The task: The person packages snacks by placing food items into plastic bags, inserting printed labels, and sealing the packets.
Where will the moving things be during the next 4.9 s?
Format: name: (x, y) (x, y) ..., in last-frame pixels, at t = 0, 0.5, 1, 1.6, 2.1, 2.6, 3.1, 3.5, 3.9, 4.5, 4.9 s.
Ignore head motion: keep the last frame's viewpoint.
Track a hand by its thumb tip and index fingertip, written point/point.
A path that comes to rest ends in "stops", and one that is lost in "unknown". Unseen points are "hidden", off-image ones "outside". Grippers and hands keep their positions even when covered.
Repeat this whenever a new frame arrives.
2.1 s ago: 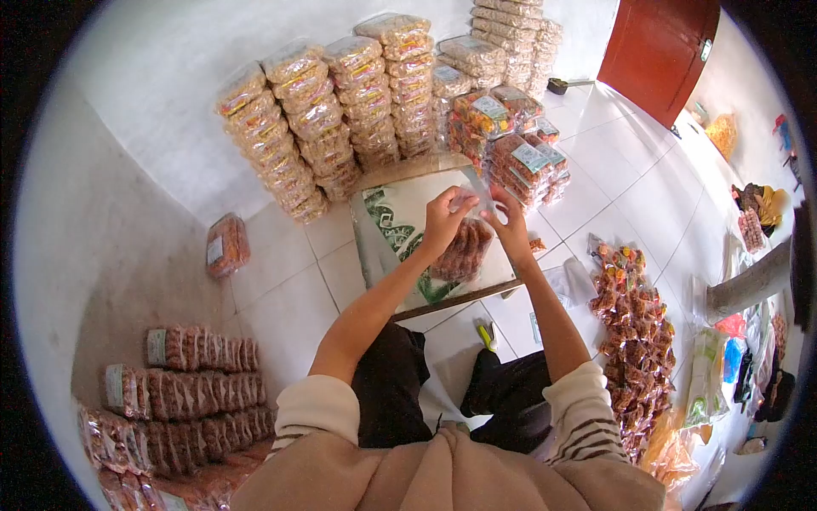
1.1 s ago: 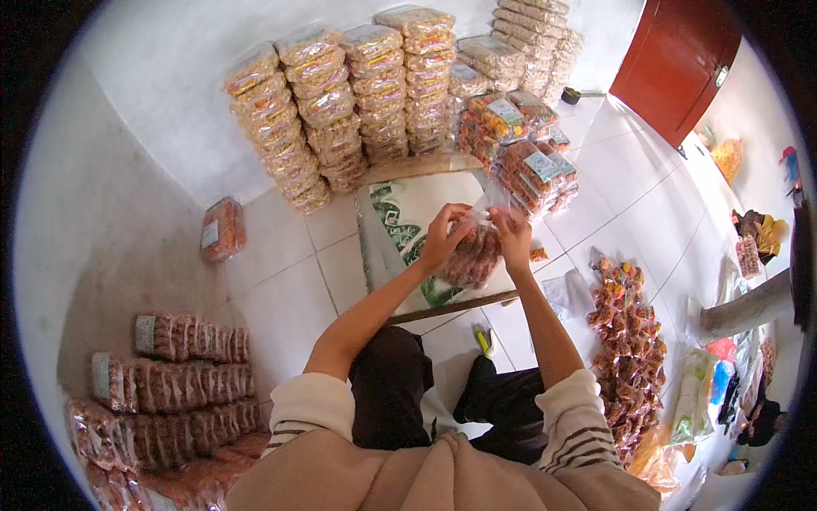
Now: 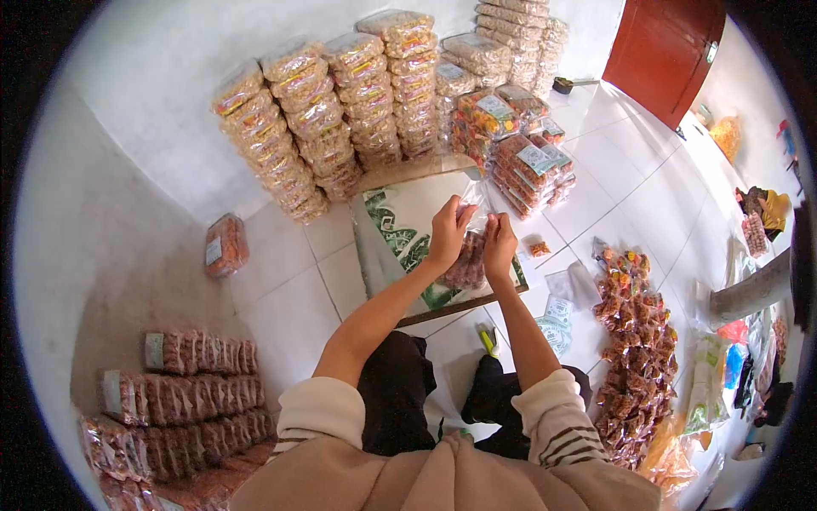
clear labeled bag of brown snacks: (468, 258) (463, 257) (463, 258) (463, 259) (464, 261) (461, 262) (460, 264) (456, 267) (451, 264) stops
left hand: (474, 205)/(461, 212) (471, 206)/(461, 213) (465, 188)/(459, 196) (464, 210)/(450, 223) (458, 209)/(448, 222) (452, 210)/(442, 221) (451, 209)/(442, 215) (449, 208)/(440, 216) (454, 214)/(423, 197) (454, 236)/(441, 222) (453, 234)/(444, 223)
right hand: (491, 216)/(491, 224) (490, 211)/(485, 227) (489, 212)/(486, 231) (484, 210)/(480, 228) (460, 220)/(470, 226) (462, 221)/(465, 223) (459, 229)/(463, 226) (455, 244)/(463, 236) (460, 242)/(467, 237) stops

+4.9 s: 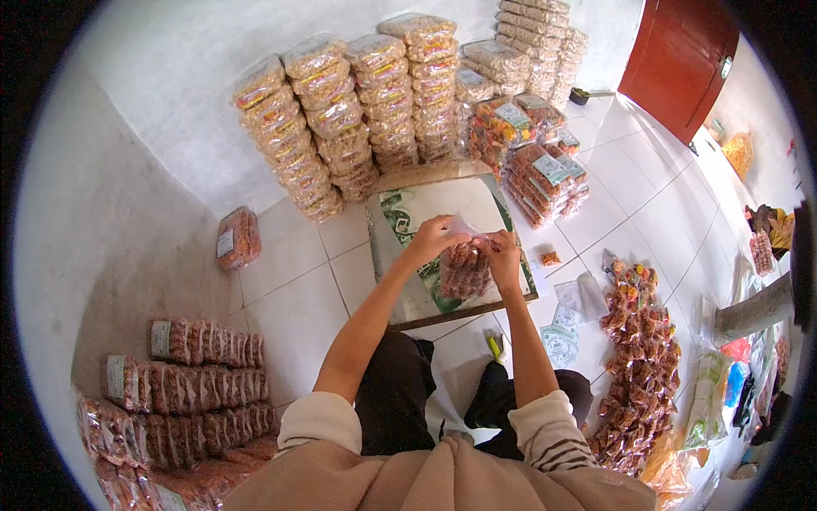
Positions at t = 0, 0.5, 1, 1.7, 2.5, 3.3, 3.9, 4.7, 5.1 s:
clear labeled bag of brown snacks: (463, 267) (462, 268) (462, 265) (462, 261) (464, 262) (467, 261) (463, 259) (459, 247) (462, 247)
left hand: (469, 240)/(460, 228) (462, 230)/(454, 225) (461, 229)/(454, 223) (460, 228)/(455, 222) (460, 223)/(458, 222) (486, 256)/(467, 223) (475, 242)/(459, 212) (459, 214)/(447, 186) (458, 217)/(450, 196)
right hand: (473, 243)/(480, 238) (485, 241)/(487, 234) (476, 235)/(476, 230) (461, 215)/(465, 211) (476, 233)/(481, 227) (482, 227)/(480, 225) (479, 227)/(478, 225) (463, 207)/(462, 202) (475, 217)/(492, 194)

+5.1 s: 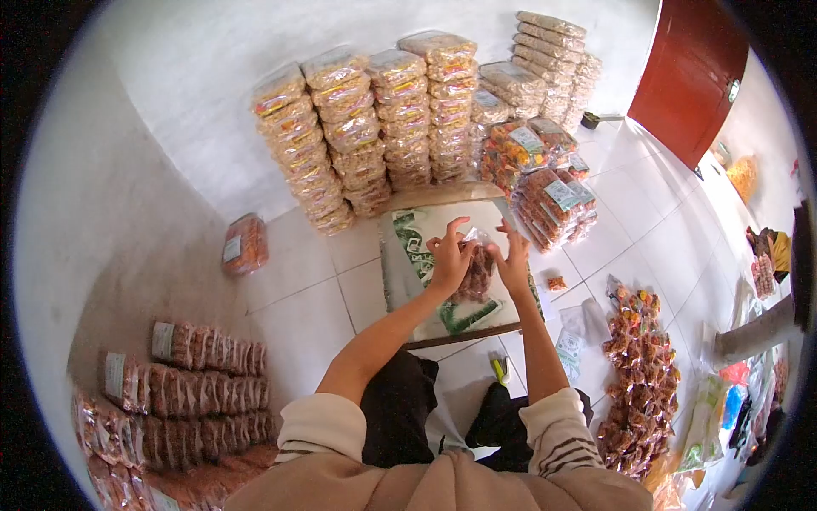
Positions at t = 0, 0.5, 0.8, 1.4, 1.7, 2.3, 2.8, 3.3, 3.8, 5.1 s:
clear labeled bag of brown snacks: (476, 271) (478, 272) (472, 280) (471, 263) (473, 263) (470, 267) (469, 270) (468, 271) (471, 281) (472, 298)
left hand: (474, 241)/(467, 220) (479, 246)/(474, 227) (474, 238)/(468, 237) (471, 232)/(467, 236) (474, 235)/(469, 235) (468, 235)/(454, 229) (471, 239)/(455, 239) (475, 250)/(471, 242) (479, 247)/(476, 243) (483, 274)/(474, 271)
right hand: (490, 242)/(508, 220) (493, 243)/(495, 243) (487, 241)/(489, 244) (487, 238)/(489, 235) (483, 238)/(486, 238) (478, 244)/(475, 234) (479, 253)/(477, 245) (485, 250)/(483, 246) (488, 246)/(490, 248) (493, 288)/(492, 276)

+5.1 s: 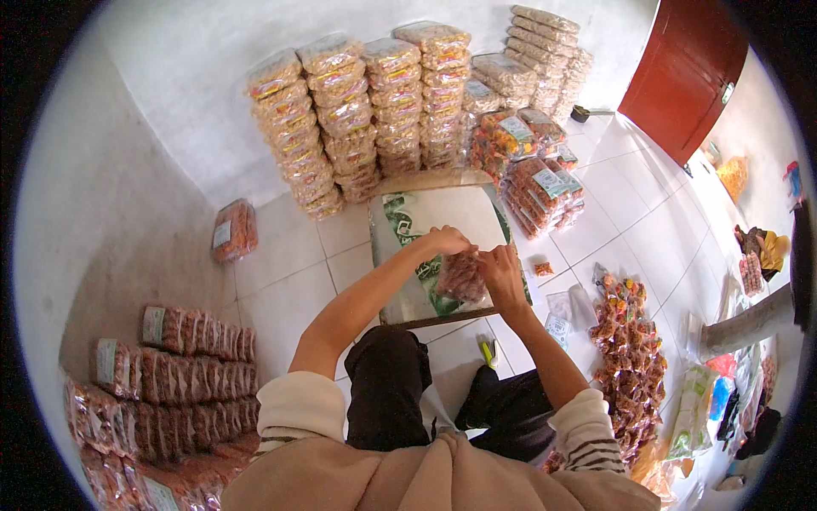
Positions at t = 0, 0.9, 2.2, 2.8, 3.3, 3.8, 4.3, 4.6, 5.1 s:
clear labeled bag of brown snacks: (462, 277) (466, 281) (466, 296) (466, 272) (474, 267) stops
yellow-green stapler: (486, 350) (486, 350) (486, 350) (486, 350) (486, 350) (492, 342) (491, 326) (492, 341) (490, 341)
left hand: (473, 254)/(464, 252) (471, 270)/(468, 255) (463, 289)/(461, 278) (462, 305)/(460, 309) (472, 302)/(469, 301) stops
right hand: (483, 267)/(483, 255) (482, 262)/(482, 259) (481, 291)/(481, 290) (476, 311)/(474, 307) (509, 306)/(512, 299) (486, 347)/(498, 341) (493, 320)/(486, 321) (483, 342)/(497, 338) (493, 323)/(504, 316)

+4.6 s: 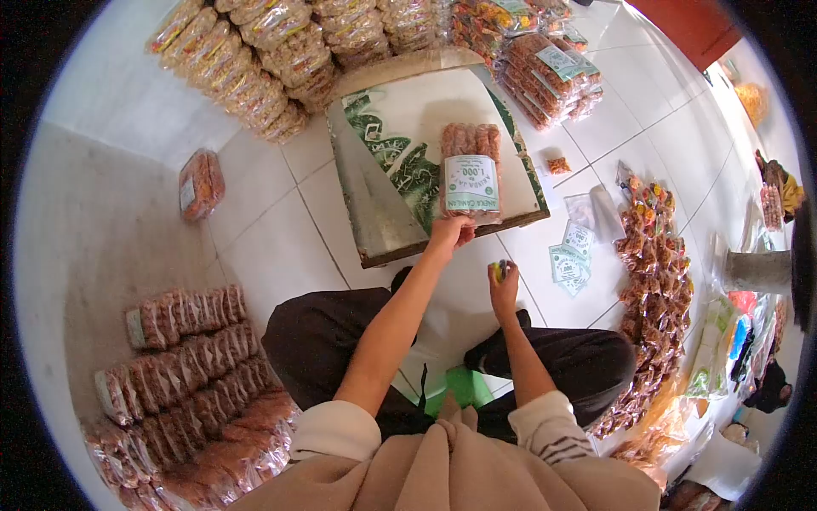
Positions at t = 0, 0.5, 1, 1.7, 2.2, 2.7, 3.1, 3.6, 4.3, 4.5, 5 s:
yellow-green stapler: (500, 271) (495, 287) (495, 287) (495, 287) (495, 287) (495, 287) (495, 287) (495, 287) (495, 287) (495, 287) (507, 268)
left hand: (472, 219)/(471, 222) (472, 218)/(472, 221) (469, 218)/(468, 218) (474, 216)/(472, 214) (474, 216)/(476, 214) (476, 206)/(479, 210) (466, 203)/(468, 212) (472, 207)/(470, 213) (481, 221)/(478, 224) stops
right hand: (490, 265)/(507, 257) (501, 245)/(514, 235) (486, 229)/(482, 215) (488, 225)/(483, 214) (491, 220)/(483, 213) (492, 215)/(486, 209) (490, 209)/(497, 216) (484, 207)/(480, 211) (506, 216)/(494, 224) (545, 228)/(530, 236) (494, 272)/(511, 267)

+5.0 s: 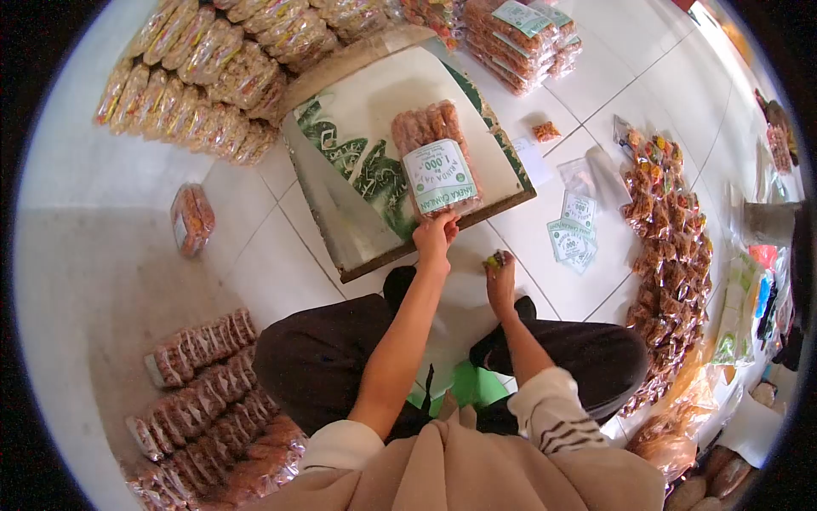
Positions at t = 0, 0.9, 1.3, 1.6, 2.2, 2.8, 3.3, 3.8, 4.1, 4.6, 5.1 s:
clear labeled bag of brown snacks: (435, 162) (440, 161) (437, 158) (435, 157) (438, 160) (434, 162) (432, 162) (432, 162) (434, 160) (436, 169) (469, 181)
yellow-green stapler: (495, 261) (456, 235) (457, 232) (459, 235) (454, 237) (460, 253) (493, 258) (486, 256) stops
left hand: (452, 212)/(448, 212) (444, 210)/(445, 212) (445, 209)/(447, 204) (450, 198)/(444, 191) (446, 202)/(448, 202) (448, 217)/(459, 221) (495, 261)/(492, 255) (448, 222)/(450, 219) (445, 207)/(448, 208) (404, 209)/(379, 206) (471, 193)/(432, 178)
right hand: (485, 263)/(504, 254) (458, 206)/(455, 215) (453, 202)/(454, 208) (453, 203)/(452, 208) (456, 211)/(452, 213) (460, 221)/(449, 226) (500, 261)/(497, 256) (516, 215)/(511, 204) (481, 196)/(479, 189) (460, 152)/(471, 155) (500, 182)/(494, 178)

